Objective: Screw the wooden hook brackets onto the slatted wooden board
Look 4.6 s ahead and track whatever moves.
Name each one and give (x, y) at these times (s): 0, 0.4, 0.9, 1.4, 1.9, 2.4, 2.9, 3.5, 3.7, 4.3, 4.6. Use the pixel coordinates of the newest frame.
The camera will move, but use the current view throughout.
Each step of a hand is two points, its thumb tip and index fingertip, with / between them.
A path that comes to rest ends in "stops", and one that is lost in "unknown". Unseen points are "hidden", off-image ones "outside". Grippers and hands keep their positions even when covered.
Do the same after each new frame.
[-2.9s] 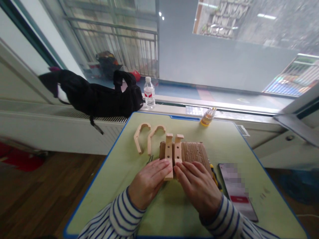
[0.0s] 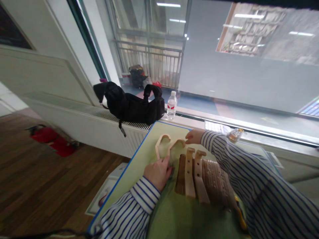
wooden hook bracket: (174, 144) (173, 143) (173, 136) (203, 150) (231, 158) (223, 174) (212, 175) stops
left hand: (170, 168)/(169, 162) (168, 164)/(170, 157) (170, 158)/(165, 150) (199, 183)/(193, 166) (206, 199)/(205, 180) (211, 209)/(214, 197) (224, 213)/(223, 198) (222, 199)/(227, 195) stops
right hand: (186, 130)/(186, 129) (182, 141)/(182, 140) (185, 131)/(180, 120) (216, 130)/(208, 121) (238, 142)/(230, 136) (225, 152)/(220, 150) (213, 153)/(211, 152) (210, 153)/(207, 152) (211, 153)/(207, 152) (212, 156)/(208, 153) (213, 156)/(209, 153)

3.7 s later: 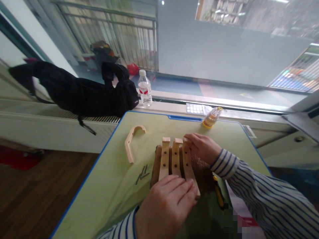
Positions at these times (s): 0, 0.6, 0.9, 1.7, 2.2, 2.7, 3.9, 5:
left hand: (195, 200)/(201, 192) (195, 199)/(201, 192) (195, 197)/(201, 192) (186, 204)/(181, 183) (186, 205)/(180, 184) (186, 205)/(180, 185) (185, 201)/(183, 184) (200, 196)/(200, 184)

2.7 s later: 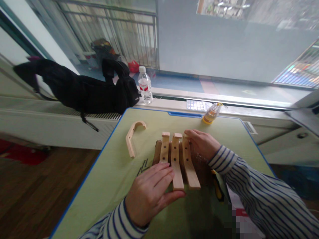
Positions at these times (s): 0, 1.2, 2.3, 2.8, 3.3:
left hand: (183, 194)/(178, 176) (182, 191)/(181, 175) (197, 187)/(198, 175) (198, 188)/(197, 178) (198, 190)/(197, 177)

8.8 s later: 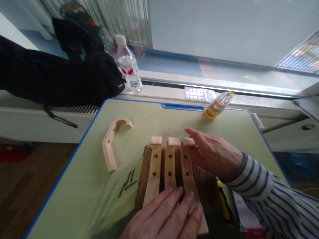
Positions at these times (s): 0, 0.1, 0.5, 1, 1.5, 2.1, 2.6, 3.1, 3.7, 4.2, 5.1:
small dark screw: (122, 191) (122, 191) (122, 191) (122, 191) (122, 191) (123, 189) (120, 188) (120, 208) (127, 236) outside (226, 169)
small dark screw: (131, 185) (131, 185) (131, 185) (131, 185) (131, 185) (131, 185) (136, 197) (119, 233) (119, 233) hidden hidden
right hand: (191, 148)/(185, 133) (193, 151)/(188, 132) (219, 174)/(210, 161) unknown

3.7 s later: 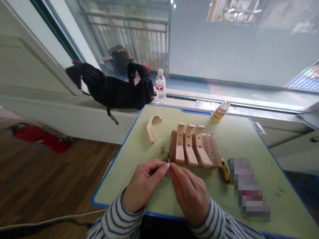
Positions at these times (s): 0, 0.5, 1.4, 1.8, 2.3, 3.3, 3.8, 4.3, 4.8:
small dark screw: (168, 161) (206, 160) (222, 138) (216, 135) (207, 136) (198, 137) stops
left hand: (169, 166)/(170, 175) (173, 151)/(174, 152) (197, 139)/(199, 139) (194, 138)/(198, 137) (199, 139)/(201, 139) (200, 134)/(187, 138) (199, 136)/(188, 138) stops
right hand: (174, 177)/(170, 165) (217, 173)/(213, 163) (229, 137)/(224, 133) (220, 134)/(216, 131) (209, 134)/(207, 133) (204, 132)/(201, 133) (202, 133)/(200, 134) (201, 133)/(199, 136) (200, 134)/(198, 137)

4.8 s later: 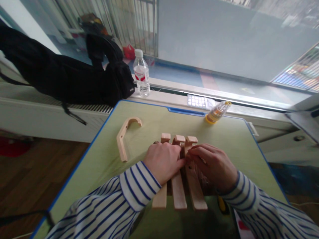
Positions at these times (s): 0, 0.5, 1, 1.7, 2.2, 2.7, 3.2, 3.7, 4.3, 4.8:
left hand: (188, 159)/(175, 157) (185, 158)/(175, 157) (187, 158)/(175, 157) (186, 158)/(175, 157) (185, 159)/(175, 157) (186, 159)/(175, 156) (186, 160)/(175, 156) (186, 160)/(175, 156) (192, 162)/(175, 158) (205, 191)/(187, 181)
right hand: (192, 156)/(190, 160) (192, 156)/(189, 159) (191, 158)/(188, 160) (192, 158)/(189, 159) (190, 158)/(188, 160) (191, 156)/(189, 160) (192, 155)/(190, 157) (192, 156)/(188, 156) (214, 164)/(207, 157) (237, 217)/(235, 210)

